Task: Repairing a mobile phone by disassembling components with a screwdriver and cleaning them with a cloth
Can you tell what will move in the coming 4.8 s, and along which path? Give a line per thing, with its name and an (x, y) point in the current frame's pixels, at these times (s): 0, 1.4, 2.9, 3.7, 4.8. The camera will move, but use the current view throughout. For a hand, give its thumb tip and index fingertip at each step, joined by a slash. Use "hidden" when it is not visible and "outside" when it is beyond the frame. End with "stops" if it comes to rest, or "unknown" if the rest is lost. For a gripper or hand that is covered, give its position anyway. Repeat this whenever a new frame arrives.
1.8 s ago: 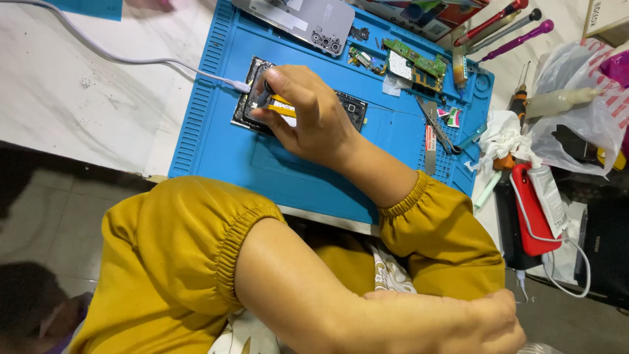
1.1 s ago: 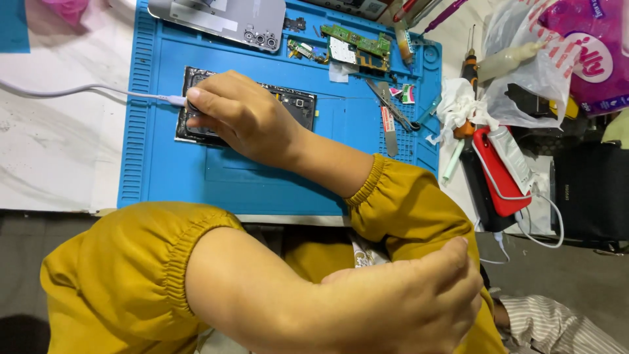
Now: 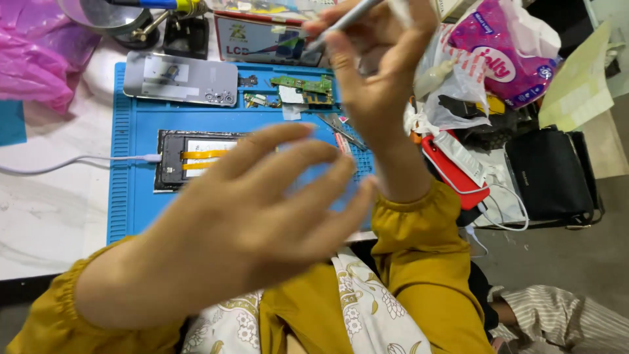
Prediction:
gray precision screwdriver: (346, 20) (391, 49) (325, 62) (229, 81) (220, 103)
opened black phone with orange flex cables: (204, 160) (228, 162) stops
left hand: (338, 186)/(359, 180) (208, 200)/(196, 128) (210, 139)/(205, 105) (211, 128)/(204, 118) (214, 128)/(206, 128)
right hand: (333, 33)/outside (377, 61)/(402, 29) (309, 78)/(347, 36) (220, 96)/(242, 56) (215, 116)/(231, 85)

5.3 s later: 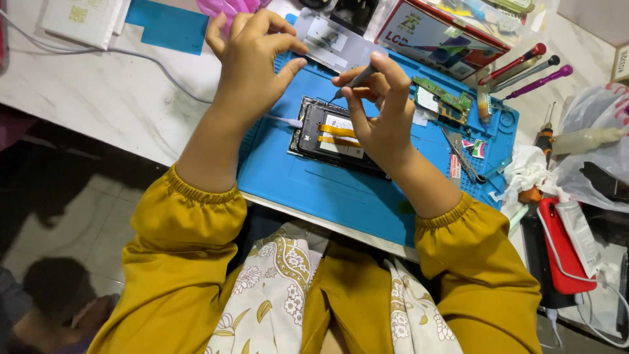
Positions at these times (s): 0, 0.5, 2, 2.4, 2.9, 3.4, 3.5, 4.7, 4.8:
gray precision screwdriver: (358, 79) (324, 79) (316, 86) (322, 81) (312, 89) (311, 96) (322, 94) (590, 45) outside
left hand: (308, 63)/(304, 56) (304, 101)/(302, 97) (299, 106)/(299, 100) (299, 103)/(299, 101) (299, 107)/(298, 100) (303, 109)/(303, 102) (302, 109)/(303, 101) (297, 104)/(300, 104) (298, 102)/(300, 101)
right hand: (344, 90)/(373, 61) (317, 90)/(334, 60) (307, 94)/(318, 70) (302, 94)/(322, 67) (312, 100)/(316, 74) (306, 100)/(320, 79) (305, 100)/(321, 75) (540, 57)/outside (587, 73)/outside

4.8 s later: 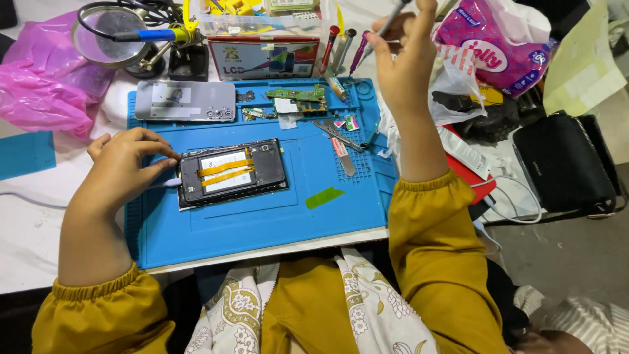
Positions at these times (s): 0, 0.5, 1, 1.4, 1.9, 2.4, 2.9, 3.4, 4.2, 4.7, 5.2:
gray precision screwdriver: (391, 20) (378, 52) (367, 50) (369, 49) (373, 61) (372, 61) (371, 59) (377, 54) (408, 48) stops
left hand: (173, 163)/(175, 161) (302, 186)/(273, 193) (505, 333)/(495, 335) (482, 337)/(492, 334) (482, 341)/(486, 334) (473, 342)/(482, 336) (474, 339)/(474, 333) (473, 343)/(475, 335) (344, 94)/(340, 75) (342, 95)/(339, 88) (346, 97)/(342, 89)
right hand: (368, 35)/outside (367, 60)/(388, 26) (355, 61)/(378, 33) (357, 63)/(374, 33) (363, 66)/(381, 37) (360, 68)/(378, 40) (359, 68)/(378, 40) (363, 63)/(386, 34) (392, 47)/(440, 20) stops

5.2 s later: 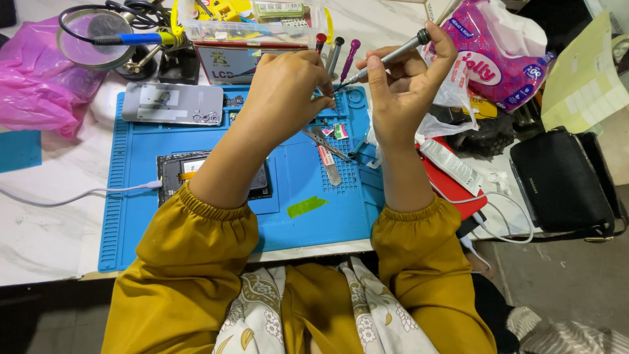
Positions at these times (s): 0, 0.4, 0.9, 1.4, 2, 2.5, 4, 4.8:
gray precision screwdriver: (391, 57) (390, 57) (391, 66) (388, 65) (318, 97) (193, 104) (167, 139) (159, 142)
left hand: (332, 103)/(329, 94) (330, 97)/(326, 96) (332, 95)/(329, 86) (327, 61)/(323, 57) (138, 207)/(144, 206) (157, 187)/(151, 185) (168, 189)/(163, 189) (169, 189)/(163, 189)
right hand: (376, 56)/(423, 30) (375, 57)/(422, 30) (368, 66)/(421, 45) (370, 64)/(421, 43) (304, 102)/(333, 73) (185, 115)/(195, 68) (167, 155)/(147, 136) (160, 153)/(143, 123)

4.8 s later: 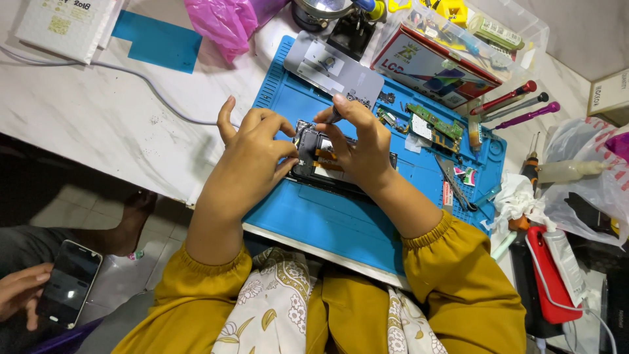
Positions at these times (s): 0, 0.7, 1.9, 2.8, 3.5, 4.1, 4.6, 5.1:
gray precision screwdriver: (332, 118) (328, 119) (327, 122) (427, 101) (562, 127) (530, 120) (528, 120) (548, 127)
left hand: (293, 157)/(290, 156) (291, 159)/(290, 159) (291, 159)/(290, 156) (293, 164)/(294, 162) (277, 161)/(278, 153) (274, 154)/(274, 145) (276, 156)/(276, 148) (277, 157)/(279, 151)
right hand: (320, 125)/(336, 95) (322, 126)/(336, 96) (324, 125)/(329, 99) (410, 109)/(451, 88) (537, 125)/(593, 113) (513, 118)/(550, 112) (500, 122)/(549, 107) (531, 124)/(559, 121)

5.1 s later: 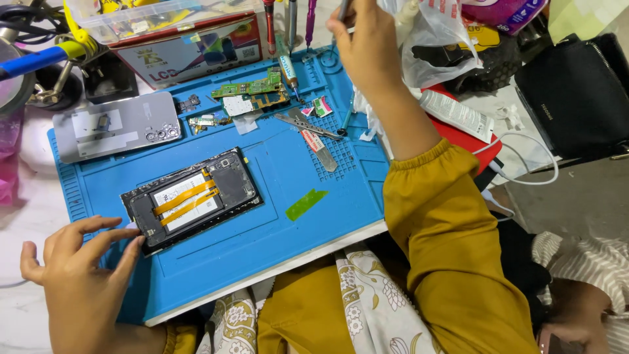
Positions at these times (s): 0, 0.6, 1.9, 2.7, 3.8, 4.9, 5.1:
gray precision screwdriver: (342, 14) (344, 15) (345, 56) (333, 50) (185, 70) (221, 74) (235, 76)
right hand: (330, 21)/(341, 3) (332, 21)/outside (337, 79)/(333, 34) (322, 72)/(322, 32) (191, 84)/(175, 56) (248, 120)/(233, 87) (251, 106)/(243, 85)

